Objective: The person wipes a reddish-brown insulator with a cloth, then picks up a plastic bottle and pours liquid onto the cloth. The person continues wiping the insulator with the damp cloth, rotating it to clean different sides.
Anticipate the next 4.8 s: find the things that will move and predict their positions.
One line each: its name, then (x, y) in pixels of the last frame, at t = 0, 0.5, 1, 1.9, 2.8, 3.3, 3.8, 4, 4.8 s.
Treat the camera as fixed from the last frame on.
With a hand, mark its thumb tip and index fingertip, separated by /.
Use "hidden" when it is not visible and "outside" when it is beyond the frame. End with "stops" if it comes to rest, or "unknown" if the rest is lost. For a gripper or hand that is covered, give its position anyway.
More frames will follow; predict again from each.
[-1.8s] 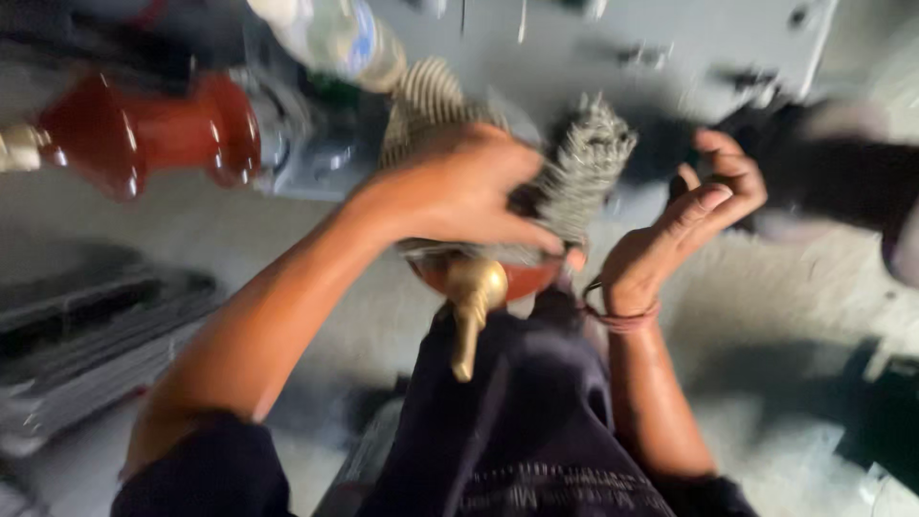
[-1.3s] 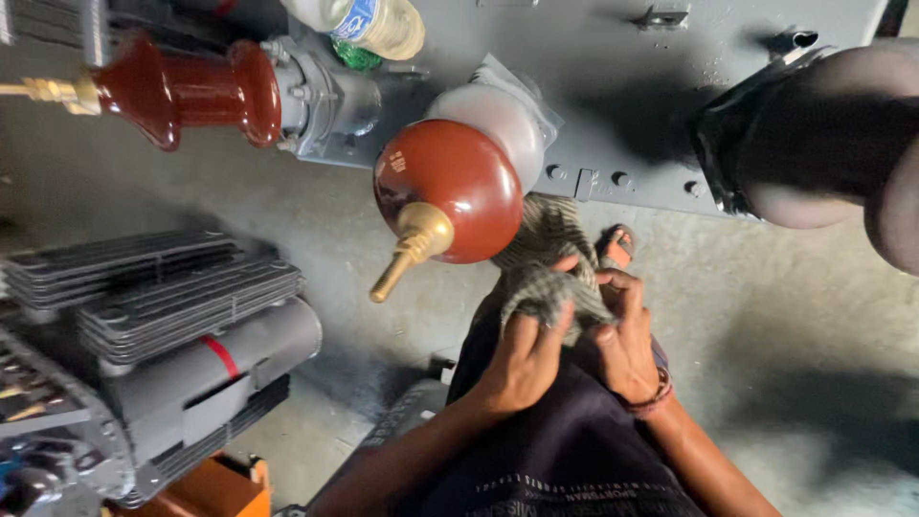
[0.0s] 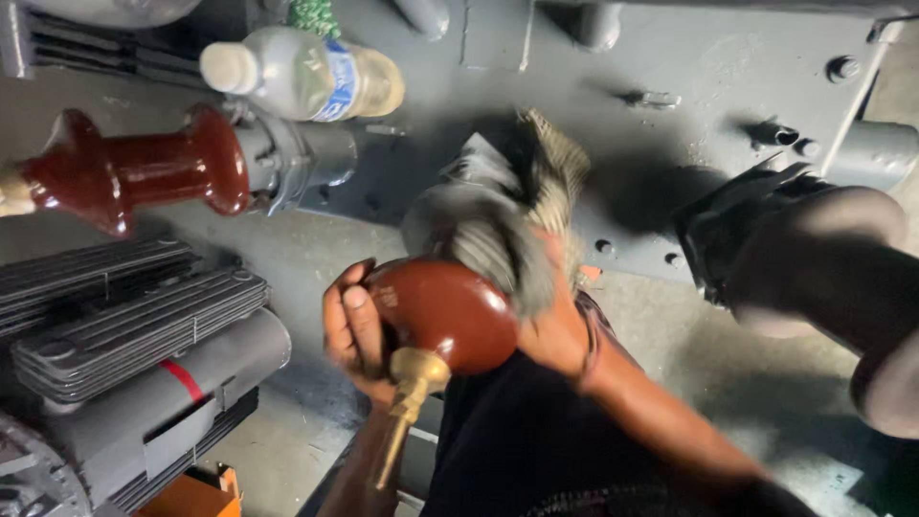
checkered cloth rag: (520, 223) (548, 220) (541, 207) (533, 190) (581, 226) (560, 305) (529, 232) (563, 285) (546, 210)
left hand: (424, 338)/(349, 290) (404, 323)/(360, 273) (349, 288)/(380, 258) (350, 284)/(378, 253) (411, 268)/(445, 227) (408, 277)/(435, 219) (398, 274)/(425, 215) (399, 264)/(421, 195) (374, 260)/(373, 236)
right hand: (493, 292)/(488, 245) (420, 225)/(458, 179) (485, 211)/(540, 169) (475, 196)/(528, 163) (507, 218)/(545, 219) (511, 251)/(555, 269) (509, 230)/(551, 244) (607, 311)/(582, 247) (440, 260)/(446, 237)

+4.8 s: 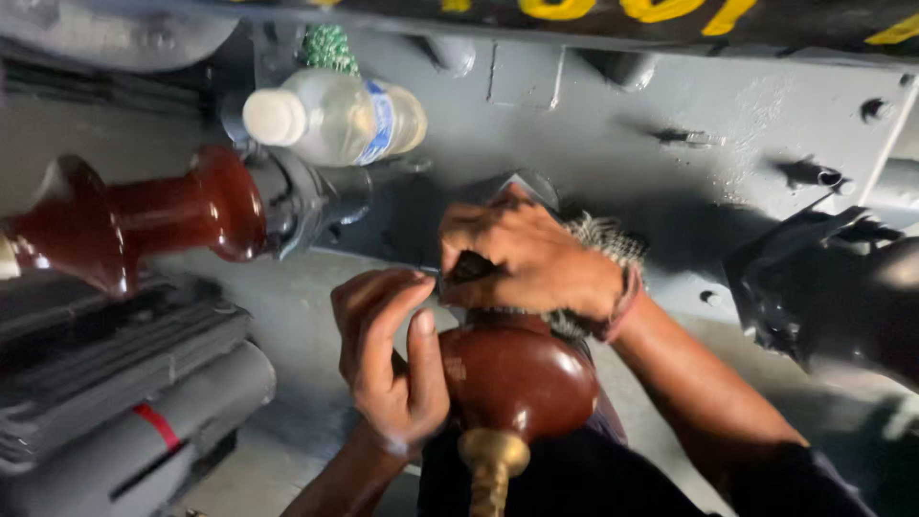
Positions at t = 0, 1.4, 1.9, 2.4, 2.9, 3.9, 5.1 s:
checkered cloth rag: (592, 251) (594, 237) (607, 279) (634, 350) (651, 272) (531, 292) (524, 256)
left hand: (427, 316)/(427, 291) (451, 342)/(453, 309) (452, 327)/(461, 314) (437, 336)/(442, 318) (447, 315)/(457, 296) (485, 331)/(508, 283) (463, 284)/(503, 226)
right hand: (478, 305)/(484, 280) (552, 223)/(590, 215) (561, 290)/(593, 311) (565, 266)/(592, 277) (513, 213)/(555, 194) (508, 281)/(557, 282) (543, 235)/(594, 237)

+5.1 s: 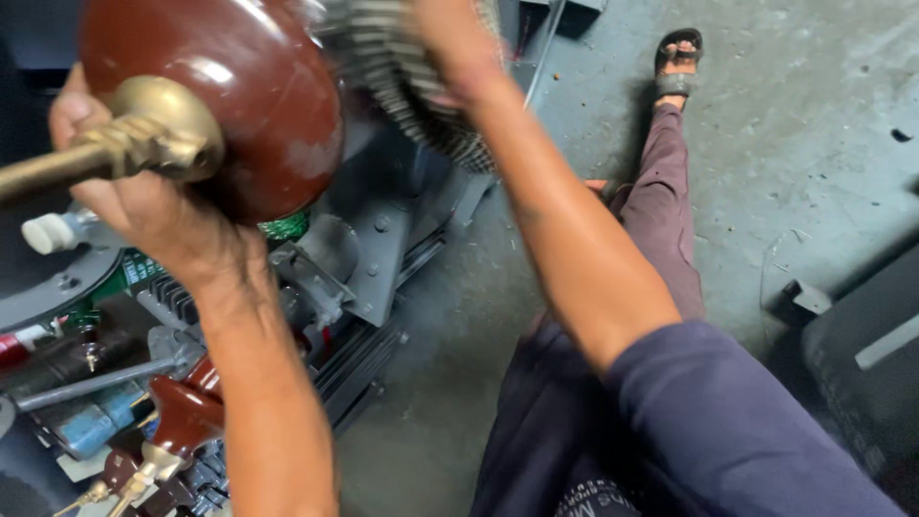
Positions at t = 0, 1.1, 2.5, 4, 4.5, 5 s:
checkered cloth rag: (409, 79) (475, 157) (459, 199) (330, 205) (279, 16) (225, 108)
left hand: (87, 126)/(108, 77) (133, 80)/(162, 35) (166, 38)/outside (304, 74)/(242, 19) (301, 53)/(279, 20) (224, 57)/(216, 63)
right hand: (356, 49)/outside (362, 96)/(362, 52) (452, 28)/outside outside outside outside

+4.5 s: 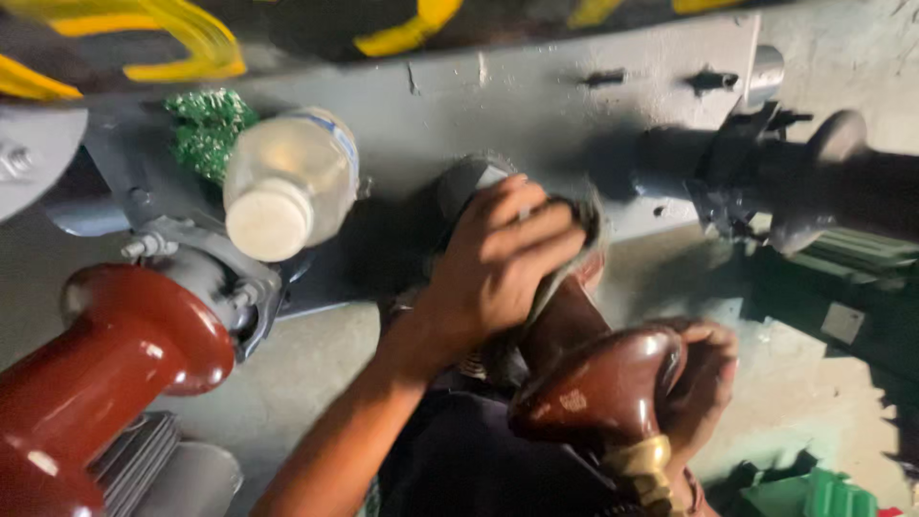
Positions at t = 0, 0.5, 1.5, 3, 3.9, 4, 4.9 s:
checkered cloth rag: (563, 258) (490, 257) (473, 264) (507, 278) (487, 296) (497, 272) (484, 323)
left hand: (547, 285)/(559, 258) (542, 262)/(529, 245) (521, 244)/(506, 236) (477, 294)/(563, 275) (513, 254)/(495, 217) (512, 267)/(496, 224) (544, 271)/(572, 266)
right hand: (741, 364)/(695, 345) (686, 371)/(656, 340) (697, 373)/(685, 348) (650, 370)/(651, 351) (644, 371)/(652, 346) (640, 366)/(648, 346) (639, 336)/(661, 316)

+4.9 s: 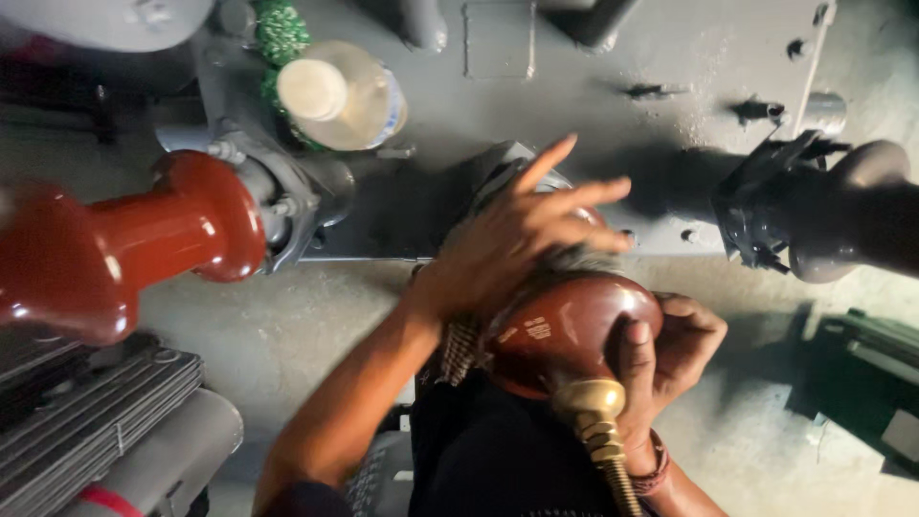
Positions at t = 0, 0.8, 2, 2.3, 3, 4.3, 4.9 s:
checkered cloth rag: (495, 294) hidden (462, 298) (506, 312) (469, 310) (478, 266) (505, 230)
left hand: (560, 254)/(589, 258) (558, 378)/(640, 281) (555, 346)/(563, 281) (564, 353)/(562, 273) (536, 334)/(528, 312) (561, 298)/(539, 232) (545, 249)/(523, 212)
right hand: (639, 328)/(668, 318) (733, 352)/(737, 331) (734, 341)/(732, 309) (696, 357)/(681, 314) (806, 355)/(775, 316) (830, 400)/(763, 334) (830, 437)/(768, 356)

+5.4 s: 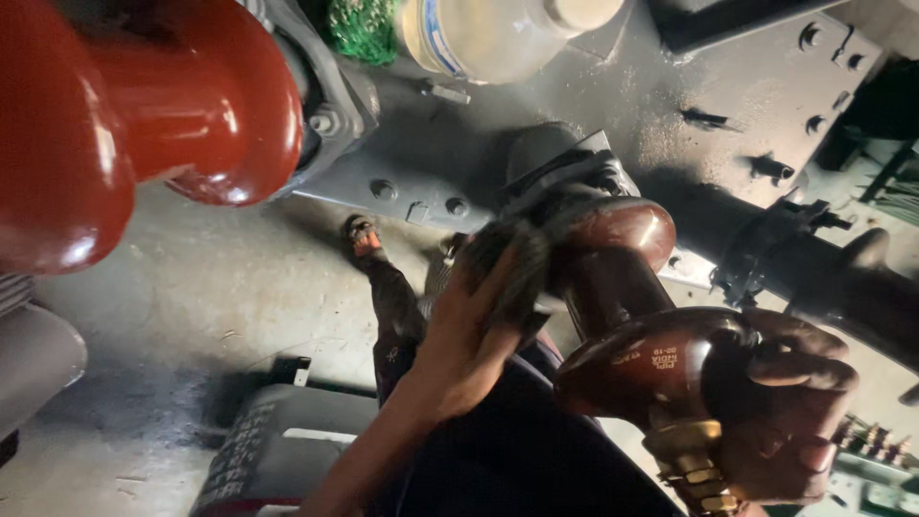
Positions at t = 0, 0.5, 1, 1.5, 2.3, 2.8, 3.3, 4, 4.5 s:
checkered cloth rag: (505, 266) (534, 215) (553, 190) (566, 202) (477, 204) (477, 317) (522, 359) (485, 248) hidden
left hand: (522, 316)/(507, 255) (585, 208)/(574, 183) (641, 231)/(614, 202) (584, 233)/(591, 206) (612, 216)/(615, 187) (574, 372)/(556, 356) (501, 385)/(525, 376) (676, 283)/(716, 241) (749, 229)/(748, 222)
right hand: (816, 441)/(765, 379) (757, 379)/(724, 373) (760, 454)/(727, 372) (765, 464)/(714, 383) (793, 370)/(740, 327) (704, 352)/(743, 329) (484, 359)/(500, 351) (506, 190)/(542, 246) unknown

